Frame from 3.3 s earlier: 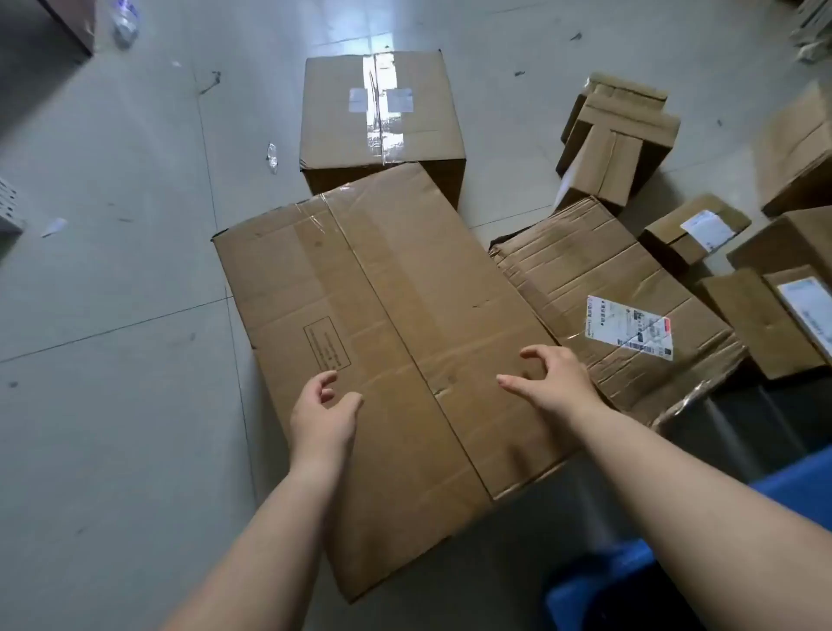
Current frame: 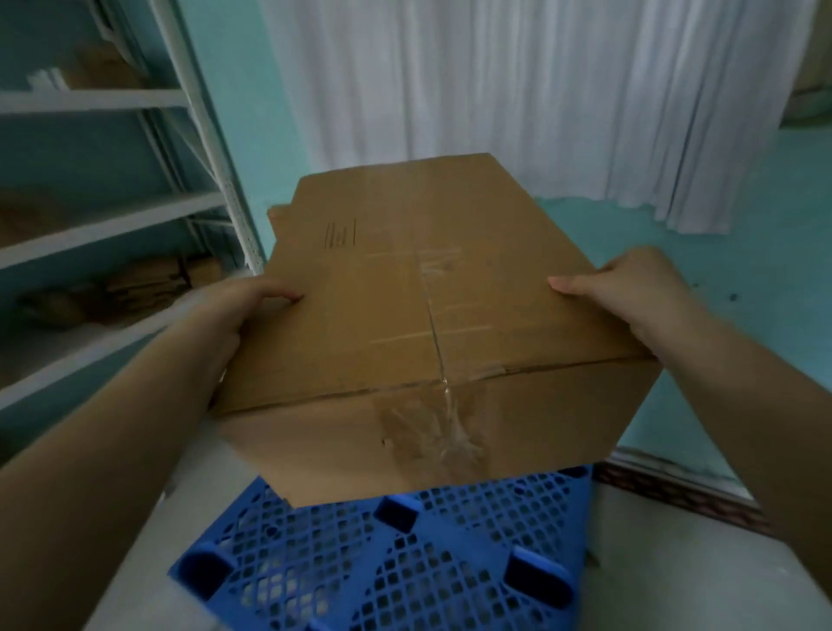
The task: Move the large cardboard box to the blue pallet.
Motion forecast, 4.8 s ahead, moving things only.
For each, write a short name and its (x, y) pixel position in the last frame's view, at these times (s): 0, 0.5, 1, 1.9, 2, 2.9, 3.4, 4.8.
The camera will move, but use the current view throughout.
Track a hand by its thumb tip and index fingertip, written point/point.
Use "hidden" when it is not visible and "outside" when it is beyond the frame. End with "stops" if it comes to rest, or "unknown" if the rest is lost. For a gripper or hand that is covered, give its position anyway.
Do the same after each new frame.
large cardboard box: (429, 319) (392, 458) (393, 565) (351, 554) stops
left hand: (302, 291)/(292, 293) (324, 429)/(321, 421) (368, 564)/(353, 546) outside outside unknown
right hand: (540, 279)/(582, 294) (455, 468)/(475, 472) outside/(436, 572) outside outside outside outside outside/(21, 569)

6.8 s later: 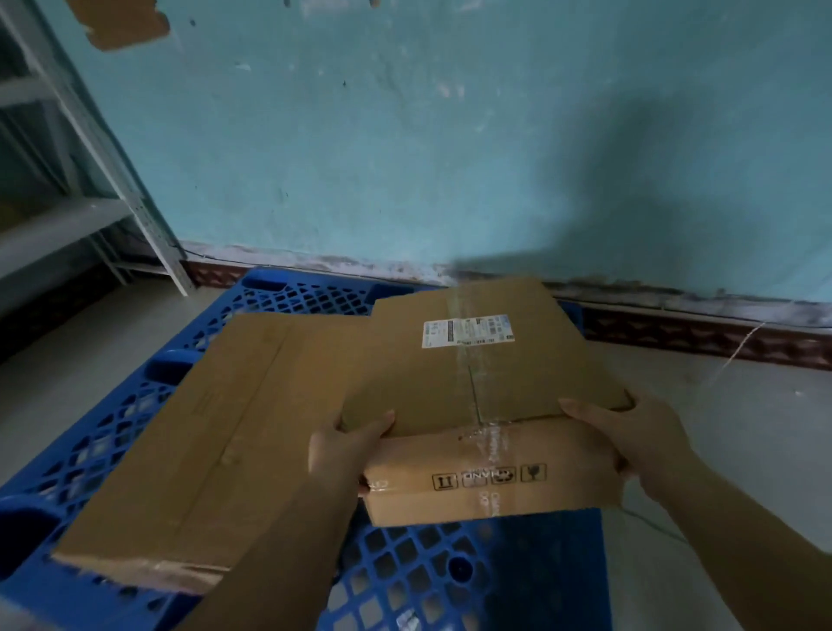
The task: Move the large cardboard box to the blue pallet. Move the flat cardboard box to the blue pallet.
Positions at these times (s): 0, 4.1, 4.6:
square taped cardboard box with label: (481, 390) (413, 375) (413, 375)
left hand: (394, 409)/(349, 408) outside outside
right hand: (555, 402)/(583, 387) outside/(544, 612) outside

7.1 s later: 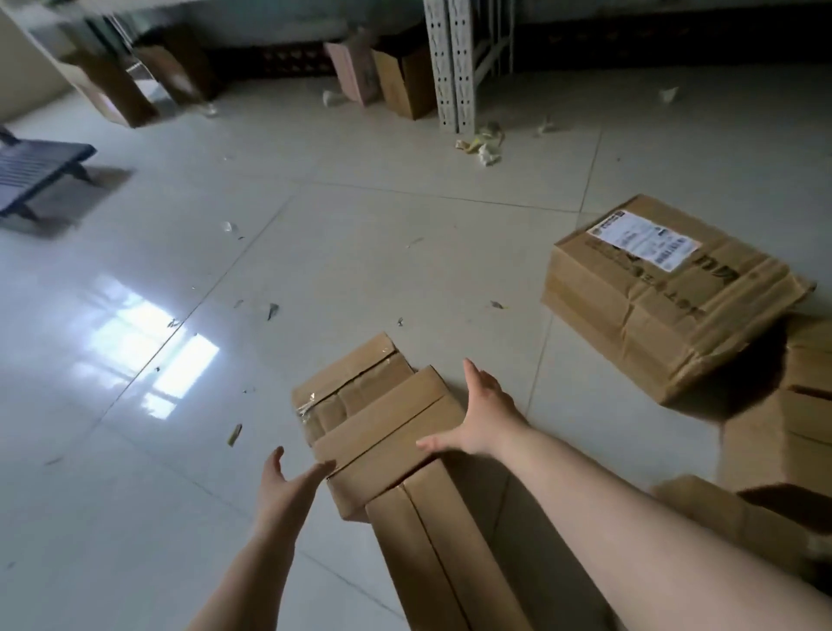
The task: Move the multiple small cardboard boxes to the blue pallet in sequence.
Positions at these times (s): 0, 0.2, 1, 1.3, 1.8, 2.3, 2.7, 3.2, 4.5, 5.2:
small plain cardboard box: (390, 436) (384, 436) outside hidden hidden hidden hidden hidden hidden hidden
left hand: (333, 457)/(283, 443) (366, 456)/(340, 466) outside unknown
right hand: (414, 440)/(469, 353) (411, 438)/(458, 382) unknown

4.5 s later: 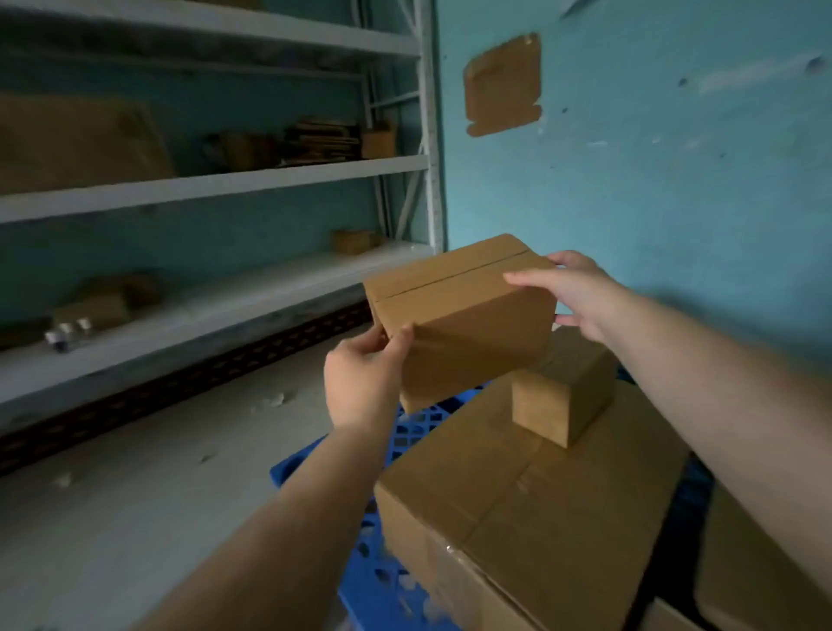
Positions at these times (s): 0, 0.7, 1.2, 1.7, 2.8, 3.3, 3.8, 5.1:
small plain cardboard box: (462, 319) (645, 401) (602, 414) stops
small cardboard box with barcode label on top: outside outside outside outside (271, 557) (555, 304) (766, 381) hidden
left hand: (405, 320)/(393, 316) (655, 434)/(661, 437) (529, 434)/(503, 417) outside (211, 615)/(170, 601) (552, 347)/(495, 307) outside/(755, 397) (359, 510)/(342, 483)
right hand: (504, 274)/(536, 259) (670, 360)/(696, 345) (607, 336)/(635, 309) (250, 567)/(271, 492) (300, 532)/(323, 494) (623, 248)/(631, 220) outside (441, 392)/(451, 358)

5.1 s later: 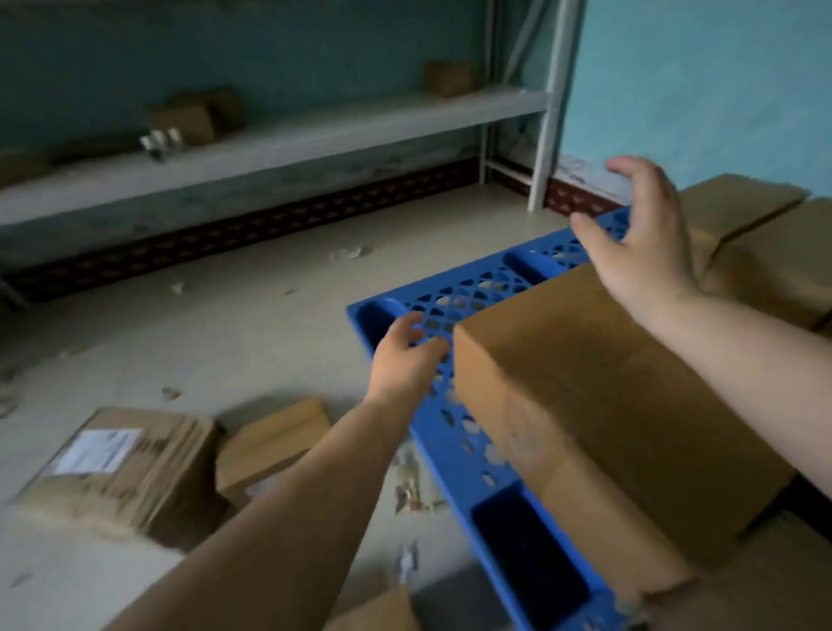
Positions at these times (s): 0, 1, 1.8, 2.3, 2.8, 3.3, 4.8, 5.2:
small taped cardboard box: (377, 614) (320, 543) outside hidden outside outside stops
small cardboard box with wraparound white label: outside outside hidden hidden hidden hidden (306, 351) (809, 11)
left hand: (443, 340)/(425, 312) (285, 578)/(251, 554) outside outside outside (659, 261)/(612, 231) (287, 367)/(273, 344) (782, 6)/outside
right hand: (578, 213)/(600, 171) (358, 543)/(398, 495) outside outside outside (773, 170)/outside (302, 381)/(340, 337) outside

